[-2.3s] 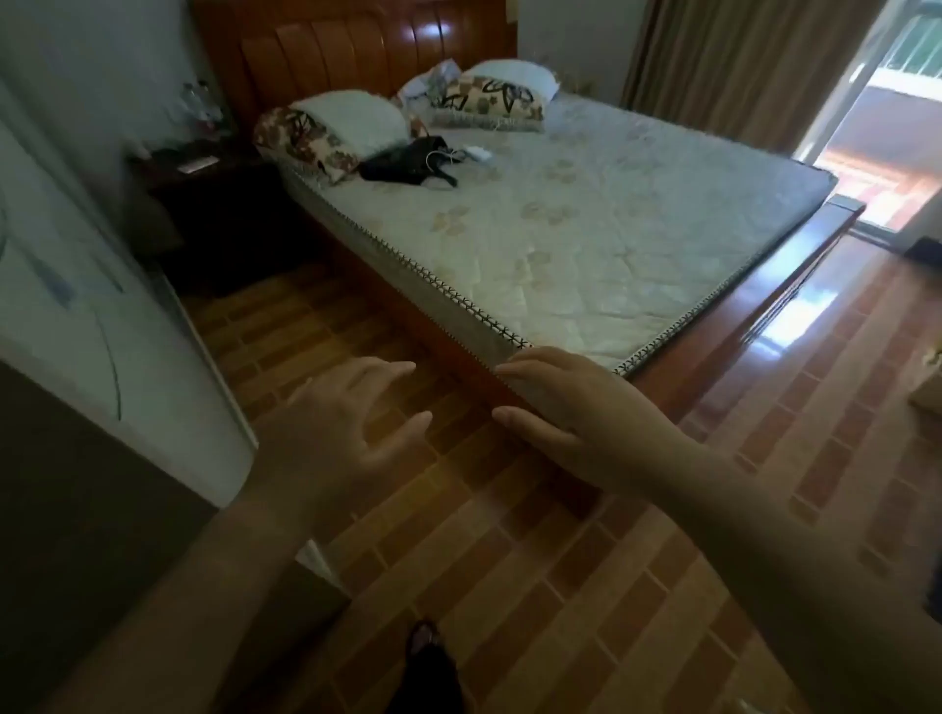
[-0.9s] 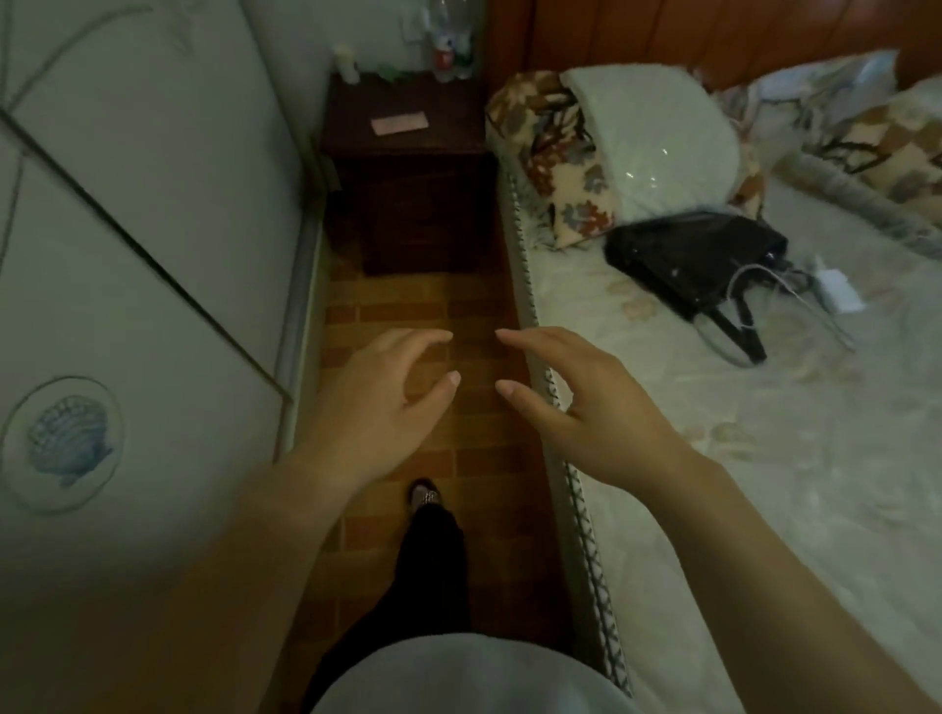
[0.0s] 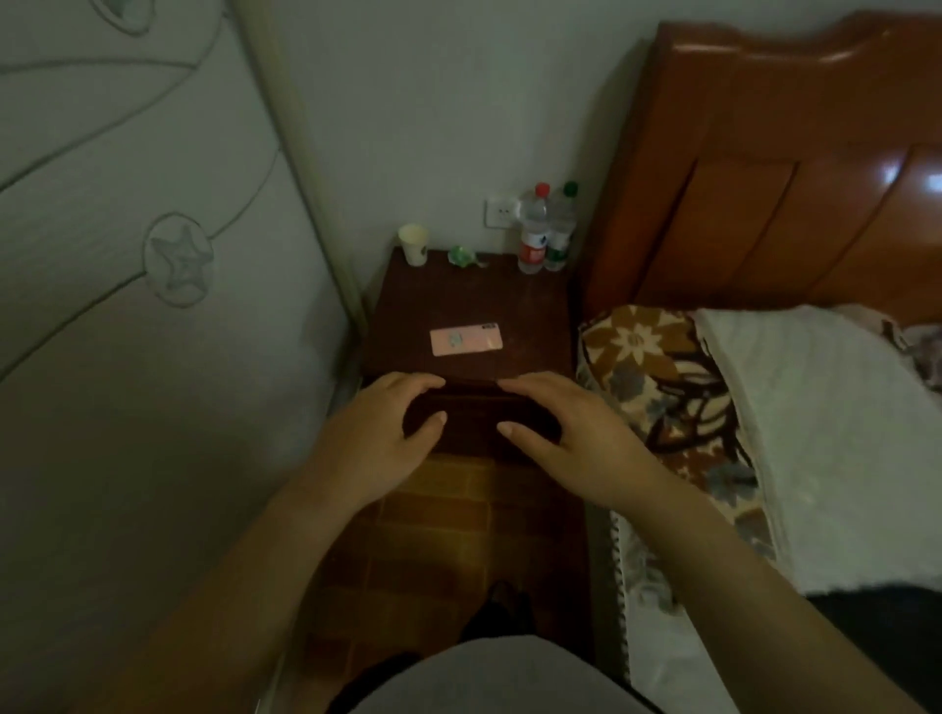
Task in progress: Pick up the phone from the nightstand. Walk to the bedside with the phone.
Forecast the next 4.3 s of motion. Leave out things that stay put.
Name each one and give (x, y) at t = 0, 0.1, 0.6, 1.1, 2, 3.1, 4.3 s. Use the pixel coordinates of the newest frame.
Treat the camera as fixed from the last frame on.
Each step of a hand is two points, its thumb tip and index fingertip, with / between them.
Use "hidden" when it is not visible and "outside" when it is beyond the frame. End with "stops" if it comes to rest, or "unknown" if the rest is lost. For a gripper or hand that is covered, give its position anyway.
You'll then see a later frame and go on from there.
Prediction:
pink smartphone: (465, 340) (465, 340) (465, 340) (465, 340) (465, 331) (283, 425) hidden
left hand: (447, 412)/(447, 375) (440, 361)/(439, 330) (398, 270)/(398, 256) (405, 327)/(400, 312) (405, 343)/(399, 328) (225, 532)/(150, 543) unknown
right hand: (500, 423)/(495, 377) (489, 369)/(484, 334) (439, 283)/(439, 259) (431, 343)/(434, 314) (442, 348)/(437, 320) (272, 472)/(174, 441) unknown

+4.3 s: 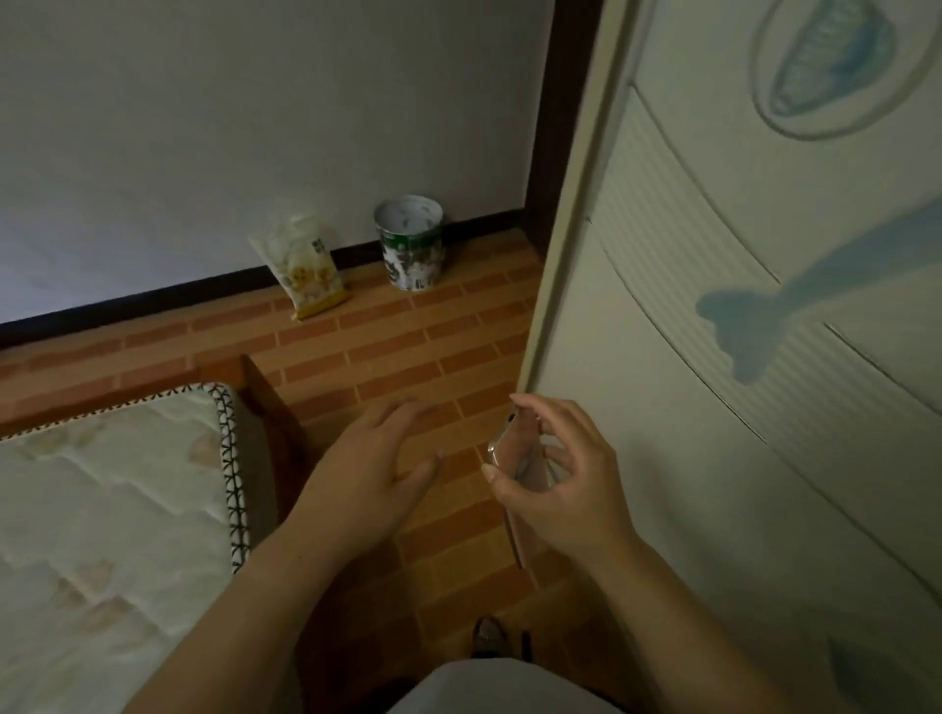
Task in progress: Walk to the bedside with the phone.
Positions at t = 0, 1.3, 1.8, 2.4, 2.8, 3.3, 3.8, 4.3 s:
pink smartphone: (521, 481) (193, 79) (20, 75) outside outside outside outside outside
left hand: (446, 449)/(444, 394) (150, 80)/(148, 90) outside outside outside outside outside unknown
right hand: (486, 468)/(513, 393) (174, 77)/(171, 54) outside outside outside outside outside unknown

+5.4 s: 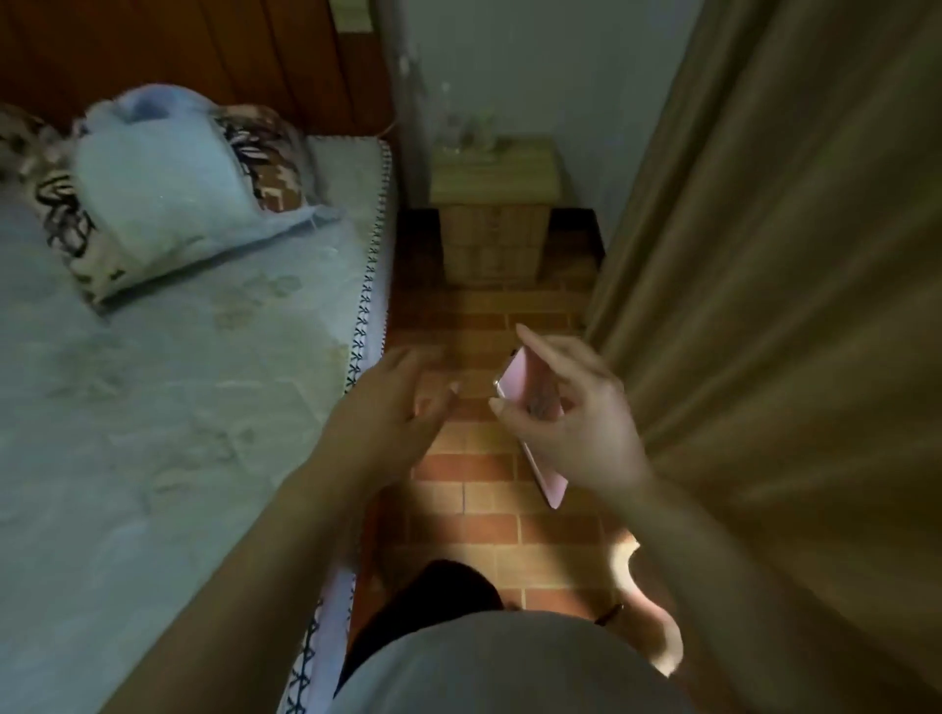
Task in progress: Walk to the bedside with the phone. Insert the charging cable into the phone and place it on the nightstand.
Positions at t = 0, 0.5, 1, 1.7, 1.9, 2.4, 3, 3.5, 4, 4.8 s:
pink smartphone: (536, 421) (428, 138) (392, 64) (347, 125) (354, 156) (372, 207) (392, 160) (453, 48) outside outside
white charging cable: (383, 135) (383, 135) (383, 135) (383, 135) (383, 135) (356, 183) (352, 153) (396, 89) (407, 55) (422, 41)
left hand: (458, 380)/(446, 346) (374, 127)/(366, 117) (343, 76)/(334, 73) (302, 147)/(299, 143) (322, 184)/(324, 178) (338, 245)/(335, 239) (352, 182)/(354, 184) (408, 50)/(412, 47) outside outside
right hand: (496, 403)/(520, 325) (405, 130)/(420, 82) (373, 60)/(375, 30) (334, 129)/(330, 110) (341, 161)/(339, 142) (361, 213)/(358, 194) (379, 162)/(379, 145) (438, 55)/(442, 21) (452, 2)/outside outside

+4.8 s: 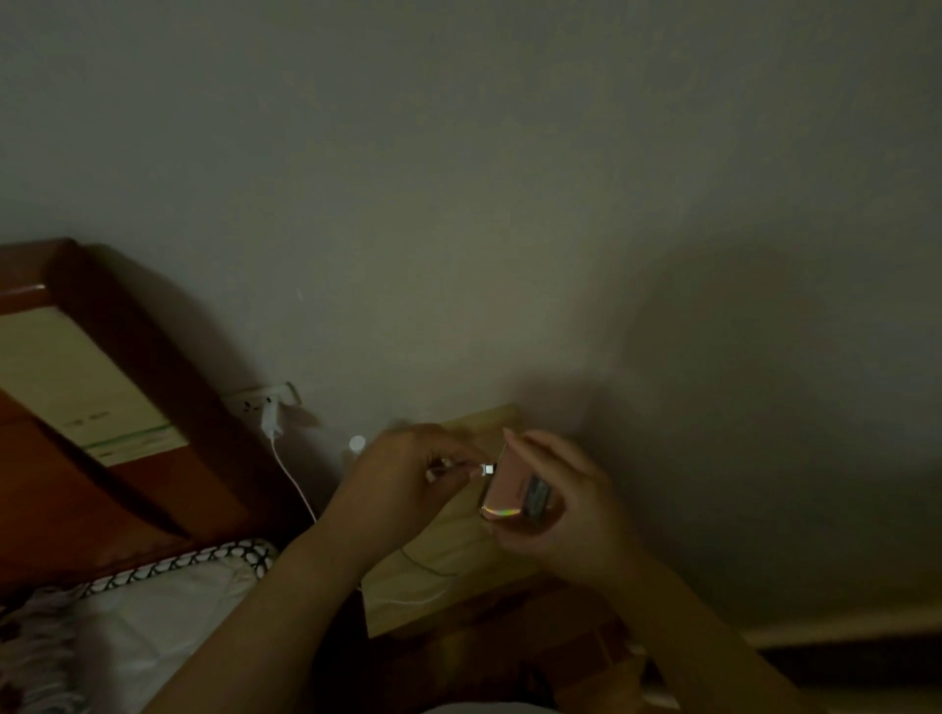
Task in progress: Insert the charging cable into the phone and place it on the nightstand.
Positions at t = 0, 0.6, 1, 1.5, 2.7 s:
pink smartphone: (530, 496) (565, 481) (560, 504) (542, 534) (539, 543)
white charging cable: (312, 515) (353, 532) (377, 542) (382, 573) (373, 553)
left hand: (476, 472)/(489, 459) (517, 461)/(531, 460) (523, 494)/(534, 485) (509, 529)/(517, 522) (495, 545)/(495, 537)
right hand: (491, 524)/(503, 429) (532, 506)/(531, 424) (535, 529)/(531, 458) (522, 554)/(515, 502) (519, 560)/(515, 527)

